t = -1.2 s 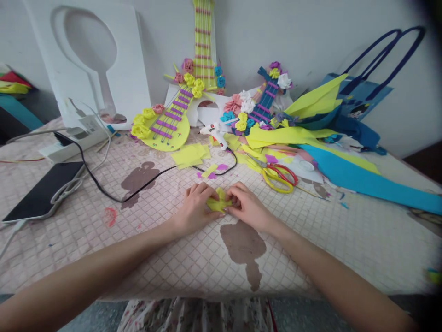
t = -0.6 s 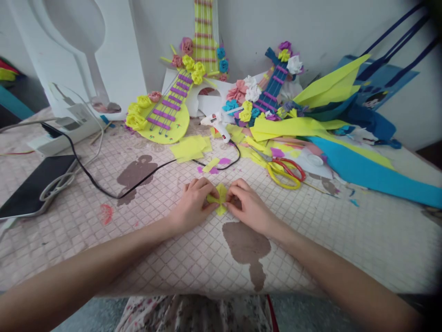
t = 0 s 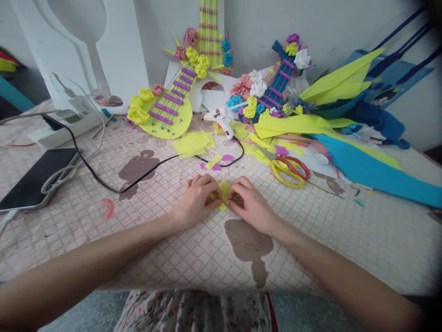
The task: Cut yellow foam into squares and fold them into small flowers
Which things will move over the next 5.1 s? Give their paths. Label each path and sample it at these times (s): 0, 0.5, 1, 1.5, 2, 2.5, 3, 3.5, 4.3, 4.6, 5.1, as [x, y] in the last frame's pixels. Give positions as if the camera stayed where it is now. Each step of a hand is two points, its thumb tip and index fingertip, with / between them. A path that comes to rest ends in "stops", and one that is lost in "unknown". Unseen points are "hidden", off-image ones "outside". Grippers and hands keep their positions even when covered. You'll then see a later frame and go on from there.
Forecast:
yellow foam square: [223, 195] [223, 194] [223, 195] [223, 195] [224, 195] [223, 195] [222, 195] [223, 201] [222, 193] [223, 189] [217, 187]
left hand: [220, 200]/[220, 200] [221, 203]/[221, 201] [219, 201]/[220, 202] [221, 201]/[221, 202] [225, 209]/[220, 199] [220, 199]/[218, 197] [208, 188]/[207, 182] [216, 190]/[218, 190] [219, 198]/[216, 190] [219, 196]/[216, 184] [211, 190]/[209, 180]
right hand: [230, 201]/[231, 201] [230, 202]/[229, 200] [227, 206]/[227, 202] [228, 200]/[227, 202] [238, 197]/[235, 195] [226, 200]/[229, 196] [226, 201]/[230, 191] [229, 183]/[230, 184] [231, 182]/[234, 186] [233, 179]/[236, 184] [233, 196]/[231, 184]

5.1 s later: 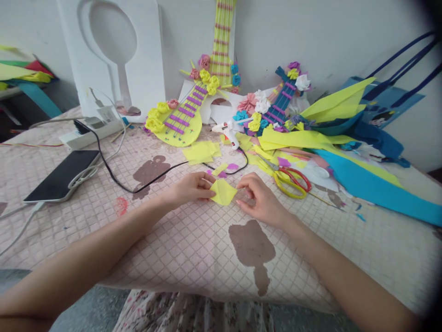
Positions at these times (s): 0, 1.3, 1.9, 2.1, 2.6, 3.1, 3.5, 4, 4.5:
left hand: [217, 195]/[216, 185] [216, 199]/[218, 202] [213, 199]/[215, 201] [213, 198]/[215, 202] [214, 196]/[212, 200] stops
right hand: [238, 201]/[236, 190] [229, 203]/[227, 205] [230, 202]/[229, 203] [229, 201]/[229, 203] stops

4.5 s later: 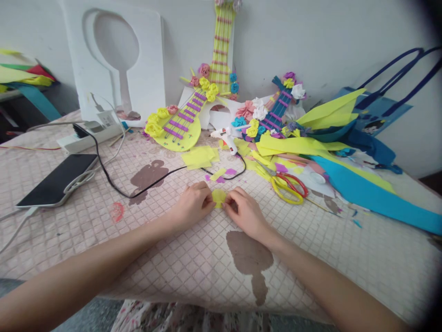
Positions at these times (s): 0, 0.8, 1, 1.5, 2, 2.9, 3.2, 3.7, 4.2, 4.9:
yellow foam square: [219, 197] [219, 198] [219, 198] [220, 198] [219, 199] [219, 184] [225, 193] [226, 199] [226, 202] [224, 203]
left hand: [211, 203]/[210, 206] [210, 203]/[213, 200] [209, 203]/[213, 200] [213, 202]/[214, 198] [209, 205]/[212, 194] [218, 183]/[213, 184] [225, 191]/[218, 192] [226, 190]/[224, 191] [222, 192]/[218, 194] [219, 196]/[216, 198]
right hand: [227, 204]/[228, 207] [229, 204]/[227, 204] [229, 201]/[227, 200] [229, 205]/[228, 199] [228, 206]/[227, 200] [235, 188]/[231, 187] [232, 191]/[233, 193] [230, 195]/[231, 197] stops

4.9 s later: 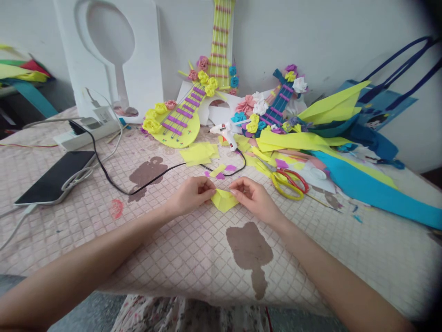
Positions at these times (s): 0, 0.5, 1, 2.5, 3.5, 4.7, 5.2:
left hand: [218, 192]/[215, 195] [212, 189]/[211, 187] [210, 202]/[212, 204] [211, 200]/[210, 203] [210, 200]/[212, 196] stops
right hand: [233, 193]/[232, 190] [228, 202]/[224, 204] [229, 206]/[228, 206] [229, 203]/[229, 206] [226, 199]/[228, 199] [228, 201]/[223, 199] [227, 201]/[224, 198]

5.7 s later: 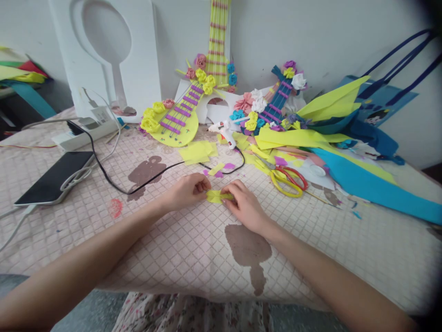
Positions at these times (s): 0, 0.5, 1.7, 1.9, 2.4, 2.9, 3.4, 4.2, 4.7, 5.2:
yellow foam square: [216, 196] [224, 197] [216, 194] [218, 194] [217, 194] [218, 193] [216, 189] [212, 189] [221, 191] [219, 186]
left hand: [205, 196]/[209, 191] [215, 197]/[218, 201] [213, 186]/[215, 187] [216, 188]/[213, 197] [211, 188]/[212, 192] [211, 192]/[212, 192] [214, 191]/[215, 186] [221, 192]/[218, 195] [217, 185]/[219, 191] [218, 186]/[218, 189]
right hand: [225, 199]/[222, 196] [225, 206]/[222, 196] [226, 192]/[226, 196] [227, 195]/[227, 198] [227, 190]/[227, 193] [226, 190]/[226, 191] [226, 189]/[227, 190] [221, 193]/[223, 196] [227, 184]/[223, 192] [224, 191]/[229, 193]

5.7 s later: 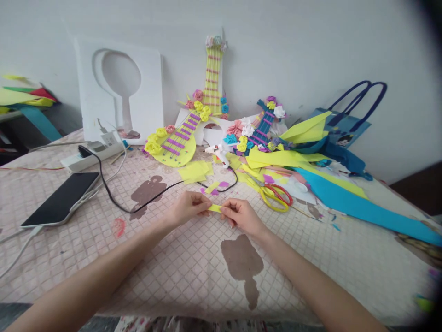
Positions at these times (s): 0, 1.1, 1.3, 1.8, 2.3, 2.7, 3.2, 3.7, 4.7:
yellow foam square: [215, 208] [246, 181] [257, 186] [254, 193] stops
red and yellow scissors: [269, 193] [285, 185] [271, 190] [263, 200] stops
folded yellow foam strip: [212, 187] [212, 187] [212, 187] [212, 187] [210, 188] [218, 184] [227, 180] stops
yellow foam square: hidden hidden hidden hidden hidden [195, 167] [187, 169] [220, 206] [217, 223]
left hand: [215, 206]/[210, 211] [250, 185]/[249, 185] [253, 188]/[253, 187] [230, 201]/[233, 199] [210, 189]/[211, 185] [216, 180]/[219, 173] [191, 180]/[194, 181] [219, 214]/[222, 208] [209, 229]/[209, 232]
right hand: [220, 209]/[222, 214] [286, 192]/[293, 187] [277, 198]/[283, 191] [266, 200]/[265, 201] [217, 243]/[221, 249] [219, 237]/[222, 247] [221, 242]/[221, 245] [223, 220]/[216, 215] [228, 232]/[227, 233]

